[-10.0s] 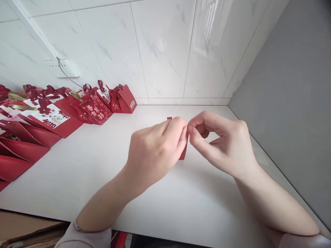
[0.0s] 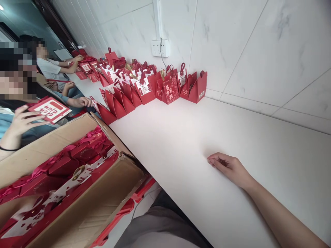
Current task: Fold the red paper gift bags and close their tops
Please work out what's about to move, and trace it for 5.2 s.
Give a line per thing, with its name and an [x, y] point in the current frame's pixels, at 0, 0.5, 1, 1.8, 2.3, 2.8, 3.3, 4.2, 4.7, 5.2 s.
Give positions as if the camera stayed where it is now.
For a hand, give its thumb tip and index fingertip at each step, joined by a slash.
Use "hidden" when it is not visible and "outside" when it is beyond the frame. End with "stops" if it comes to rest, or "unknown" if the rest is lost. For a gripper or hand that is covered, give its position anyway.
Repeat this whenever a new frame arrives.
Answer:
plain red gift bag with window and loop handle: [197, 87] [197, 87] [197, 87] [200, 81] [213, 91] [240, 122] [239, 129] [247, 140] [254, 144] [252, 144]
right hand: [211, 160]/[211, 164] [212, 160]/[210, 163] [211, 157]/[209, 162] [214, 146]/[211, 150] [223, 138]/[221, 136] [253, 131]/[253, 122] [249, 136]/[261, 122] [256, 131]/[262, 129] [272, 127]/[265, 138] [262, 129]/[259, 133]

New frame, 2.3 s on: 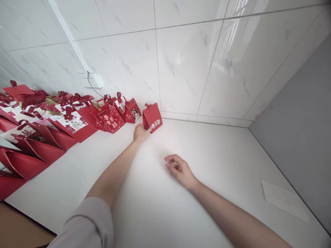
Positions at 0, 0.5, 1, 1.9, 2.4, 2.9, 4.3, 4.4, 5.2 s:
plain red gift bag with window and loop handle: [153, 118] [174, 144] [173, 152] [178, 163] [183, 166] [183, 166] [177, 143] [177, 143] [172, 138]
left hand: [151, 127]/[147, 125] [161, 147]/[166, 151] [165, 155]/[165, 145] [171, 162]/[170, 153] [174, 165]/[173, 155] [174, 164]/[174, 152] [165, 150]/[169, 142] [165, 149]/[169, 142] [163, 147]/[159, 135]
right hand: [167, 163]/[167, 160] [184, 149]/[185, 139] [182, 156]/[186, 140] [179, 154]/[183, 151] [185, 150]/[188, 157] [183, 150]/[184, 154] [190, 149]/[182, 141] [188, 149]/[182, 142] [178, 163]/[182, 140]

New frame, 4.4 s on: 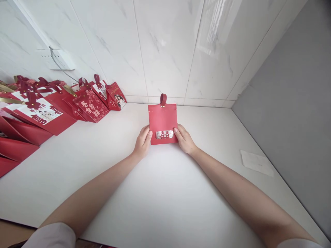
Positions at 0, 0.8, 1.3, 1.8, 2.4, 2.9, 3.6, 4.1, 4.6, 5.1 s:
plain red gift bag with window and loop handle: [163, 124] [158, 120] [161, 127] [161, 128] [161, 128] [161, 127] [158, 127] [161, 127] [157, 125] [158, 123]
left hand: [151, 132]/[156, 125] [150, 130]/[145, 119] [155, 135]/[157, 123] [155, 135]/[156, 123] [155, 135]/[156, 123] [155, 135]/[156, 123] [146, 127]/[149, 123] [152, 130]/[155, 123] [146, 127]/[151, 122] [146, 130]/[155, 124]
right hand: [175, 129]/[169, 124] [165, 144]/[168, 121] [165, 144]/[166, 123] [166, 144]/[165, 126] [165, 144]/[165, 127] [166, 144]/[165, 127] [166, 142]/[167, 124] [168, 139]/[173, 118] [163, 149]/[166, 123] [166, 141]/[163, 127]

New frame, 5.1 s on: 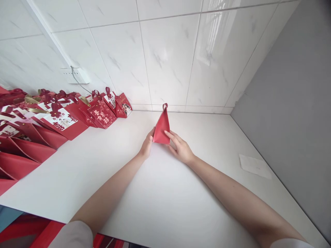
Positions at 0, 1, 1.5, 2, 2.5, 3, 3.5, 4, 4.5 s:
plain red gift bag with window and loop handle: [162, 129] [165, 129] [165, 127] [160, 137] [169, 141] [171, 142] [172, 141] [177, 144] [176, 145]
left hand: [151, 134]/[159, 129] [153, 134]/[170, 133] [156, 135]/[164, 132] [155, 134]/[164, 134] [163, 138]/[163, 134] [171, 144]/[163, 136] [171, 144]/[164, 135] [175, 148]/[166, 139] [173, 147]/[167, 140]
right hand: [169, 145]/[166, 132] [173, 144]/[175, 129] [173, 147]/[175, 129] [171, 153]/[171, 134] [179, 140]/[178, 129] [181, 126]/[170, 127] [190, 129]/[186, 130] [190, 126]/[182, 128] [178, 134]/[176, 126]

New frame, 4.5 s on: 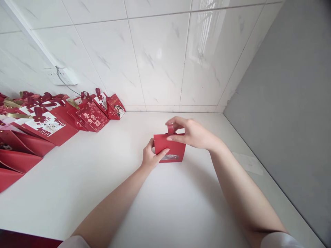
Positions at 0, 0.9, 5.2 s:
left hand: [168, 149]/[162, 142] [151, 137]/[151, 134] unknown
right hand: [171, 137]/[170, 129] [180, 137]/[195, 147] [121, 212]/[112, 209]

